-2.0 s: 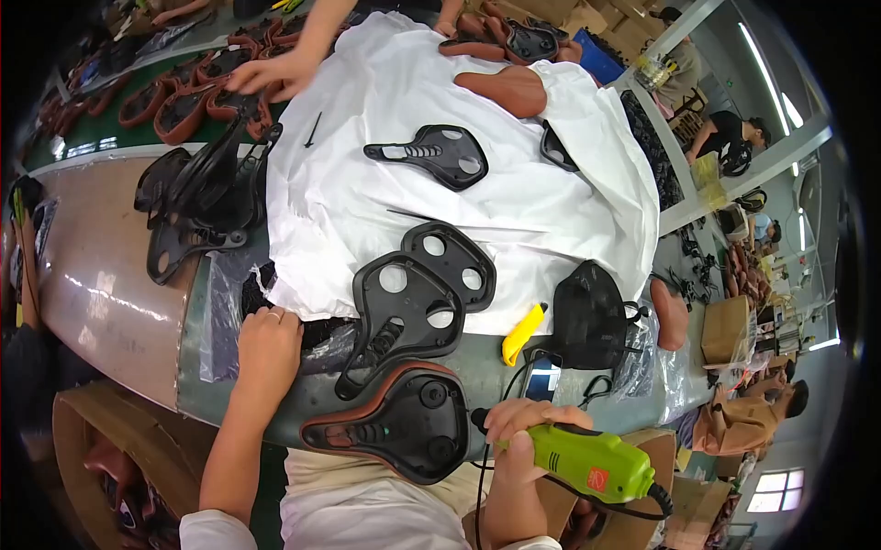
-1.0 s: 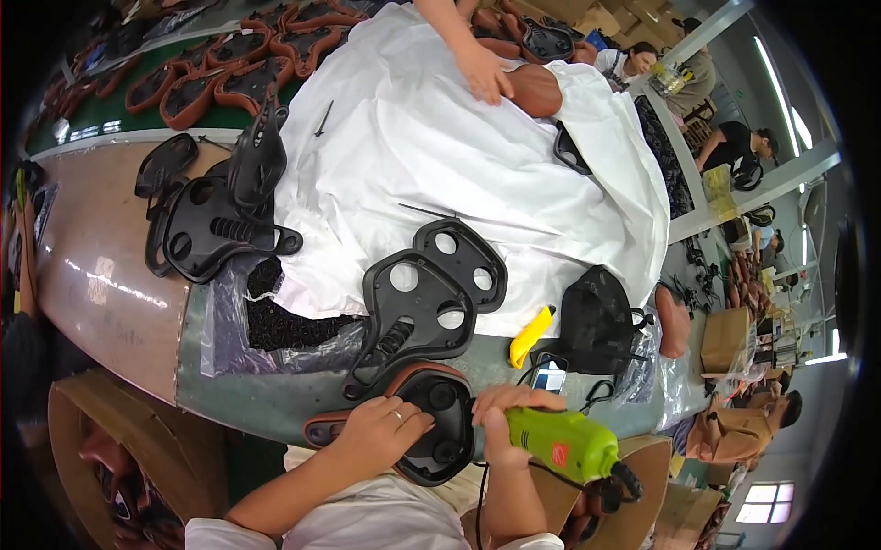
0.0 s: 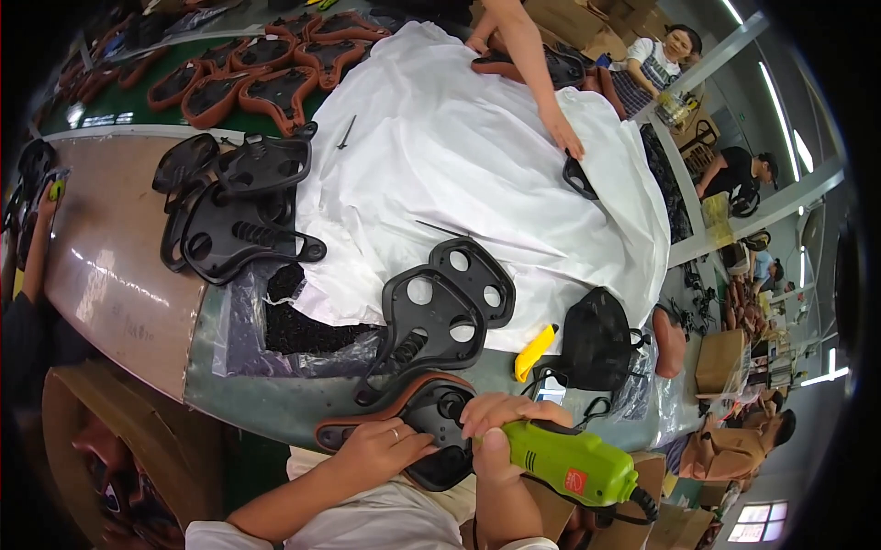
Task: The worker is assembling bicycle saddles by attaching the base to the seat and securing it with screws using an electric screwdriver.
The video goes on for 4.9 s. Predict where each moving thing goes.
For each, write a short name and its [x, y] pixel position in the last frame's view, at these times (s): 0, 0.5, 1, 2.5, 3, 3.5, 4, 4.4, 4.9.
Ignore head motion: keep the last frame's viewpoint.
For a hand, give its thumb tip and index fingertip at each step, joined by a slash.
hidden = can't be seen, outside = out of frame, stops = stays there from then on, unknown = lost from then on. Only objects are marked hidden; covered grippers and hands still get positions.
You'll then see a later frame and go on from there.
green electric screwdriver: [564, 461] [535, 439] [529, 434] [558, 541] outside outside [526, 541] [521, 531] [516, 521]
brown saddle with black underside: [417, 430] [406, 427] [404, 426] [421, 440] [413, 434] [417, 432] [609, 507] hidden hidden
left hand: [429, 451]/[425, 443] [415, 453]/[428, 439] [426, 450]/[425, 439] [433, 496]/[445, 449] [421, 492]/[438, 448] [420, 487]/[435, 446] [470, 508]/[498, 476] [313, 311]/[306, 306] [340, 354]/[330, 355]
right hand: [479, 434]/[532, 410] [445, 410]/[493, 386] [442, 409]/[486, 389] [477, 530]/[527, 503] [435, 535]/[470, 522] [450, 547]/[478, 527] outside outside [459, 506]/[493, 490]

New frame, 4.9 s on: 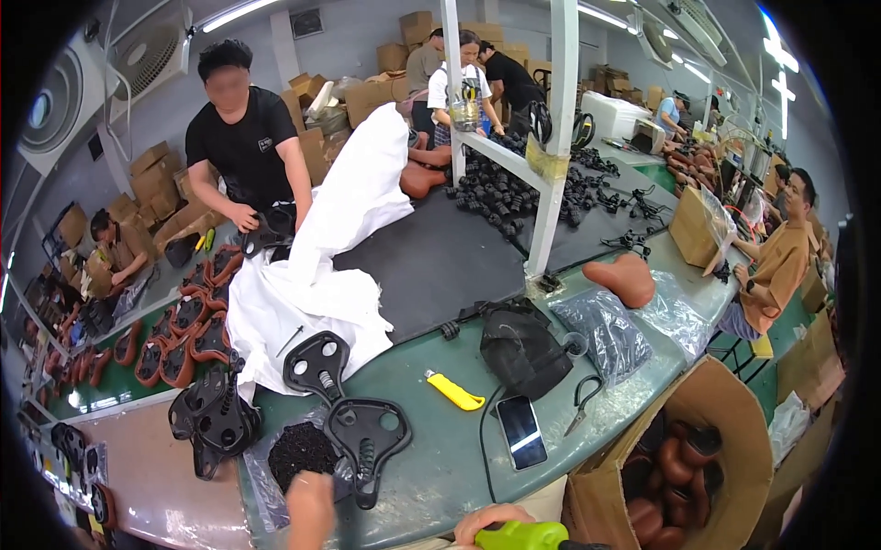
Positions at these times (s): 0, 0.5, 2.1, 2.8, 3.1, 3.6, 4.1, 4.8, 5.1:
green electric screwdriver: [520, 536] [519, 511] hidden [544, 479] [534, 499] [570, 501] [569, 494] [568, 485] [571, 497]
brown saddle with grey underside: [211, 338] [211, 338] [211, 338] [211, 338] [211, 338] [211, 338] [222, 331] [199, 312] [161, 344]
black plastic saddle base with holes: [368, 441] [368, 441] [327, 385] [202, 445] hidden hidden hidden hidden hidden
black plastic saddle base with holes: [318, 368] [318, 368] [332, 361] [231, 421] hidden hidden hidden hidden hidden
left hand: [329, 483]/[326, 487] [439, 541]/[429, 535] [302, 379]/[275, 372] [196, 502]/[189, 504] [251, 438]/[240, 427] [269, 384]/[264, 378] [221, 341]/[206, 343] [195, 325]/[200, 327] [173, 386]/[184, 372]
right hand: [456, 545]/[469, 521] [448, 537]/[461, 515] [514, 518]/[521, 492] [496, 511]/[509, 476] [494, 515]/[496, 512] [500, 533]/[519, 502] [516, 500]/[522, 497] [484, 510]/[511, 483] [499, 517]/[526, 487]

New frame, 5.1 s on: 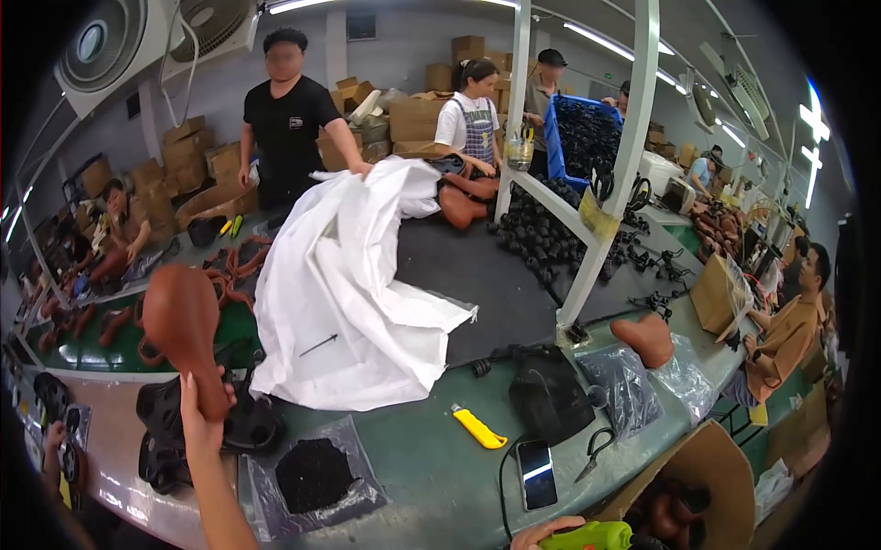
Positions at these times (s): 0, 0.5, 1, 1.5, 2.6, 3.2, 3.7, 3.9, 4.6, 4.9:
green electric screwdriver: [585, 538] [638, 525] [618, 540] [611, 543] [608, 528] [581, 511] [583, 514] [589, 517] [586, 518] [580, 519]
brown saddle with grey underside: [186, 330] [425, 523] [433, 523] stops
black plastic saddle base: hidden hidden [218, 362] [218, 362] [218, 362] [217, 372] [210, 407] [212, 418] stops
black plastic saddle base with ribbed slot: hidden hidden hidden hidden hidden hidden hidden hidden [225, 457] [240, 487]
black plastic saddle base with ribbed slot: hidden hidden hidden hidden hidden hidden hidden hidden [207, 444] [229, 482]
left hand: [191, 376]/[205, 362] outside/[390, 521] outside/[408, 526] [391, 512]/[393, 507] [292, 397]/[272, 374] [274, 376]/[244, 365] [254, 402]/[226, 396] [273, 373]/[242, 342] [189, 465]/[155, 460] [237, 532]/[213, 528]
right hand: outside/[545, 526] [592, 529]/[613, 501] [570, 543]/[594, 513] [567, 545]/[591, 515] [565, 538]/[590, 505] [532, 528]/[562, 505] [531, 529]/[554, 504] [533, 533]/[557, 507] [531, 530]/[558, 500] [524, 535]/[544, 507]

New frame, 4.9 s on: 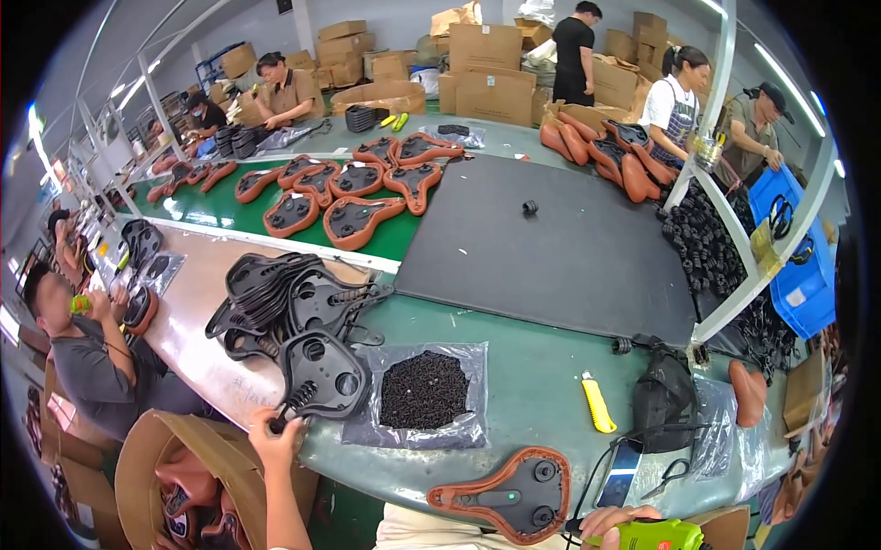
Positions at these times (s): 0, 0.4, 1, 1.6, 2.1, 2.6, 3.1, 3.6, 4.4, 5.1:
green electric screwdriver: [655, 536] outside outside [577, 547] [499, 546] [546, 538] [594, 538] [594, 528] [638, 545] [634, 548]
brown saddle with grey underside: [511, 495] [511, 495] [522, 495] [535, 487] [525, 487] [525, 484] [499, 485] [499, 485] [503, 486] [507, 482]
black plastic saddle base with ribbed slot: [319, 373] [330, 372] [531, 492] [537, 487] [528, 488] [531, 485] [504, 489] [504, 489] [511, 484] [513, 483]
left hand: [298, 424]/[274, 412] [311, 424]/[290, 403] [476, 517]/[482, 486] [482, 516]/[487, 487] [481, 515]/[490, 487] [480, 519]/[478, 485] [439, 435]/[432, 427] [429, 398]/[418, 403] [516, 529]/[516, 518] [432, 402]/[426, 401]
right hand: [604, 532]/[633, 511] [625, 543]/[655, 520] outside/[675, 540] [525, 544]/[561, 517] [446, 523]/[465, 504] [477, 542]/[509, 515] [539, 520]/[581, 498] [535, 513]/[578, 492] [589, 548]/[619, 520] [580, 533]/[616, 516]

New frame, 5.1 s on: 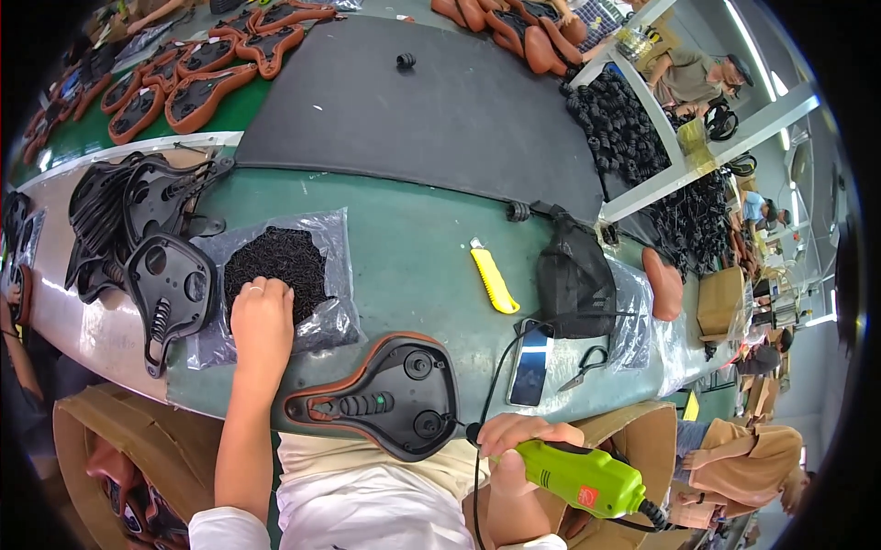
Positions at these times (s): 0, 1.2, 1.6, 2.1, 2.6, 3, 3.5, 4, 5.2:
green electric screwdriver: [575, 476] [580, 457] [579, 444] [571, 407] [545, 402] [539, 392] [556, 421] [540, 408] [504, 384]
brown saddle with grey underside: [385, 397] [385, 397] [389, 392] [382, 394] [382, 394] [382, 394] [383, 393] [366, 389] [364, 397]
left hand: [289, 294]/[282, 293] [384, 379]/[366, 375] [414, 425]/[409, 420] [298, 298]/[287, 299] [303, 289]/[296, 288] [308, 288]/[300, 298] [402, 410]/[386, 403] [377, 371]/[361, 352] [398, 403]/[386, 399]
right hand: [501, 457]/[544, 431] [495, 449]/[538, 415] [486, 450]/[533, 408] [484, 384]/[534, 365] [457, 379]/[501, 360] [450, 375]/[491, 353] [455, 415]/[507, 377] [459, 388]/[504, 360] [402, 373]/[445, 342]

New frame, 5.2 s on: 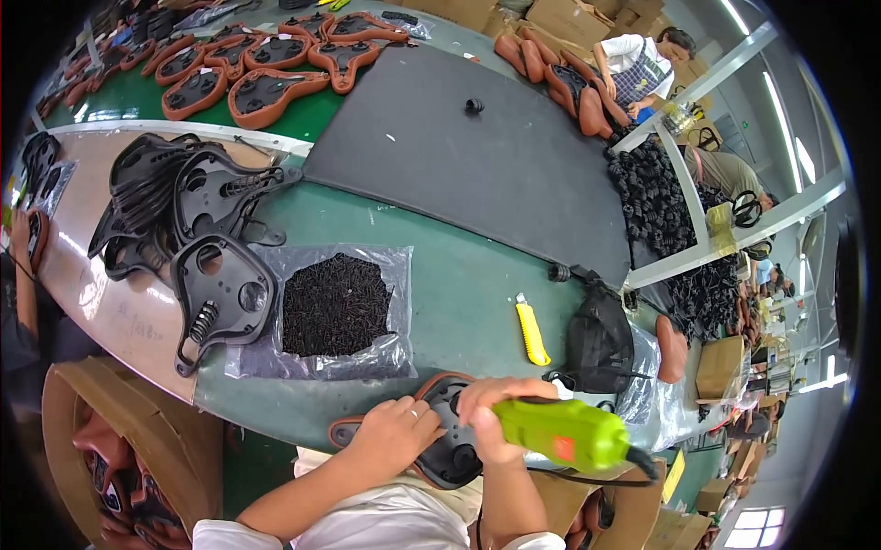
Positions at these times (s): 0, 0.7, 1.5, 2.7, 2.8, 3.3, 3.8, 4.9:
green electric screwdriver: [557, 430] [579, 523] [521, 548] hidden hidden [546, 536] [523, 504] [619, 513]
brown saddle with grey underside: [427, 430] [447, 437] [432, 433] [711, 525] [711, 525] hidden hidden hidden
left hand: [438, 436]/[429, 431] [443, 486]/[448, 448] [437, 485]/[452, 440] [327, 316]/[323, 312] [324, 312]/[319, 310] [339, 318]/[329, 318] [428, 470]/[424, 460] [545, 305]/[558, 281]
right hand: [470, 414]/[515, 392] [492, 512]/[544, 488] [446, 523]/[477, 508] outside outside [474, 534]/[494, 524] [473, 479]/[489, 478] [576, 502]/[602, 483]

